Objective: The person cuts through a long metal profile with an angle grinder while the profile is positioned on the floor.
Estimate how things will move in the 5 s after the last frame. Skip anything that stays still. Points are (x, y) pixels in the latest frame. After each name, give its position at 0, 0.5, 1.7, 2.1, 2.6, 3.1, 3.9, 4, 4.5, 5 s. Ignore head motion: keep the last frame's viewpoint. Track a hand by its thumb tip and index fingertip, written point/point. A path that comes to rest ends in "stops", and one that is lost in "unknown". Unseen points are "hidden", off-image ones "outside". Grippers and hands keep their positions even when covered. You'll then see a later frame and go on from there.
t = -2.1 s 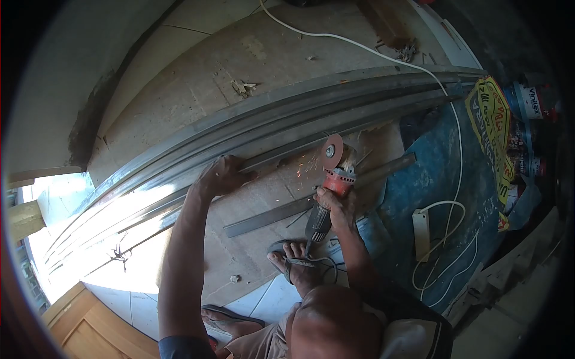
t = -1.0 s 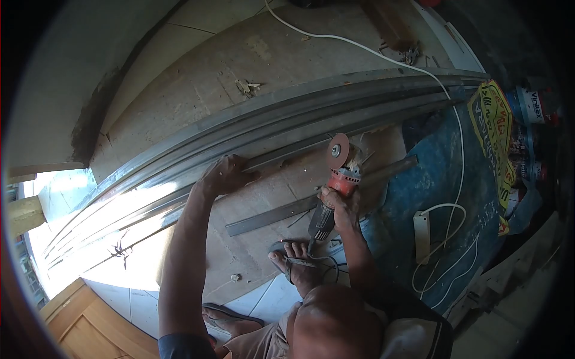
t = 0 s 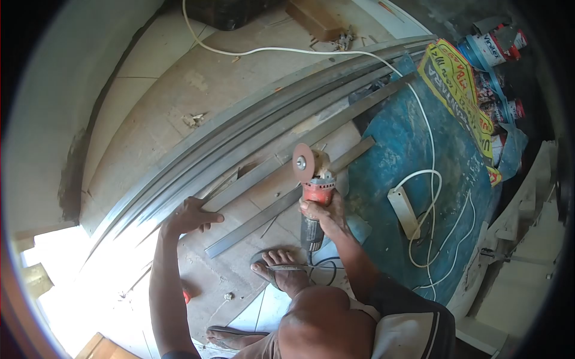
red angle grinder: (316, 191) (322, 194) (297, 176) (297, 174) stops
long metal profile: (218, 202) (207, 215) (192, 228) stops
left hand: (222, 219)/(211, 221) (207, 224)/(194, 225) (195, 235)/(187, 236) stops
right hand: (304, 204)/(311, 189) (319, 211)/(316, 190) (301, 202)/(294, 166) (299, 200)/(299, 165) (300, 200)/(296, 165) (297, 200)/(293, 168) (293, 201)/(289, 175) (296, 201)/(291, 173) (293, 199)/(292, 168) (295, 199)/(297, 163)

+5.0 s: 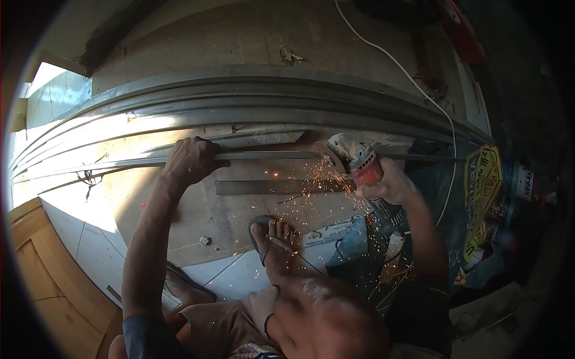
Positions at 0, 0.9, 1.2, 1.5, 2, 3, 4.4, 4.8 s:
red angle grinder: (365, 171) (366, 169) (364, 169) (365, 169) (364, 170) (368, 187) (362, 183) (361, 183)
long metal profile: (226, 155) (227, 153) (225, 154) (225, 154) (225, 155) (233, 155) (259, 143) (257, 141)
left hand: (226, 163)/(215, 157) (226, 161)/(215, 156) (226, 160)/(215, 155) (227, 160)/(215, 156) (227, 162)/(216, 157) (216, 156)/(218, 151) (252, 151)/(246, 131) (250, 150)/(246, 132)
right hand: (360, 193)/(367, 164) (362, 191)/(360, 166) (361, 192)/(358, 166) (359, 191)/(358, 163) (357, 192)/(361, 164) (361, 204)/(361, 181) (351, 195)/(355, 183) (350, 193)/(354, 180)

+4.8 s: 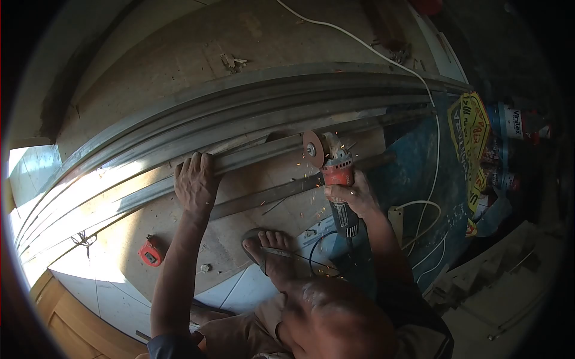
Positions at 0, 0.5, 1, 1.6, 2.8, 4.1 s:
red angle grinder: (338, 176) (336, 172) (336, 171) (335, 166) (334, 165) (344, 173)
right hand: (329, 190)/(331, 173) (327, 187)/(328, 171) (324, 186)/(327, 172) (322, 179)/(326, 164) (323, 179)/(327, 162) (332, 189)/(338, 171)

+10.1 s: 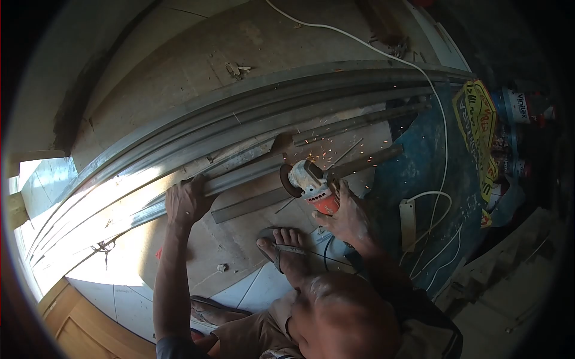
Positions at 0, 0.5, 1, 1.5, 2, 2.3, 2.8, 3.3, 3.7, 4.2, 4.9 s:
red angle grinder: (318, 192) (315, 187) (325, 180) (318, 171) (316, 167) (320, 168) (320, 177) (315, 171) (323, 182) (319, 181) (317, 172)
right hand: (316, 212)/(339, 179) (315, 209)/(338, 175) (323, 199)/(346, 170) (320, 192)/(338, 159) (319, 186)/(336, 154) (320, 189)/(339, 158) (319, 196)/(339, 168) (314, 190)/(336, 160) (316, 200)/(342, 173) (313, 198)/(340, 172) (313, 190)/(337, 160)

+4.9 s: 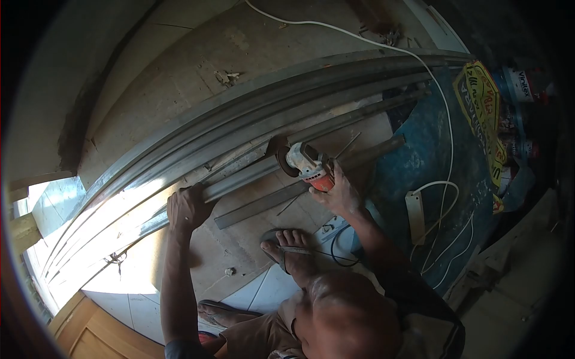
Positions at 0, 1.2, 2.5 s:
red angle grinder: (314, 171) (315, 166) (344, 183)
left hand: (219, 196)/(204, 192) (218, 196)/(204, 191) (254, 209)/(231, 194)
right hand: (312, 189)/(334, 157) (314, 185)/(333, 152) (328, 192)/(339, 176)

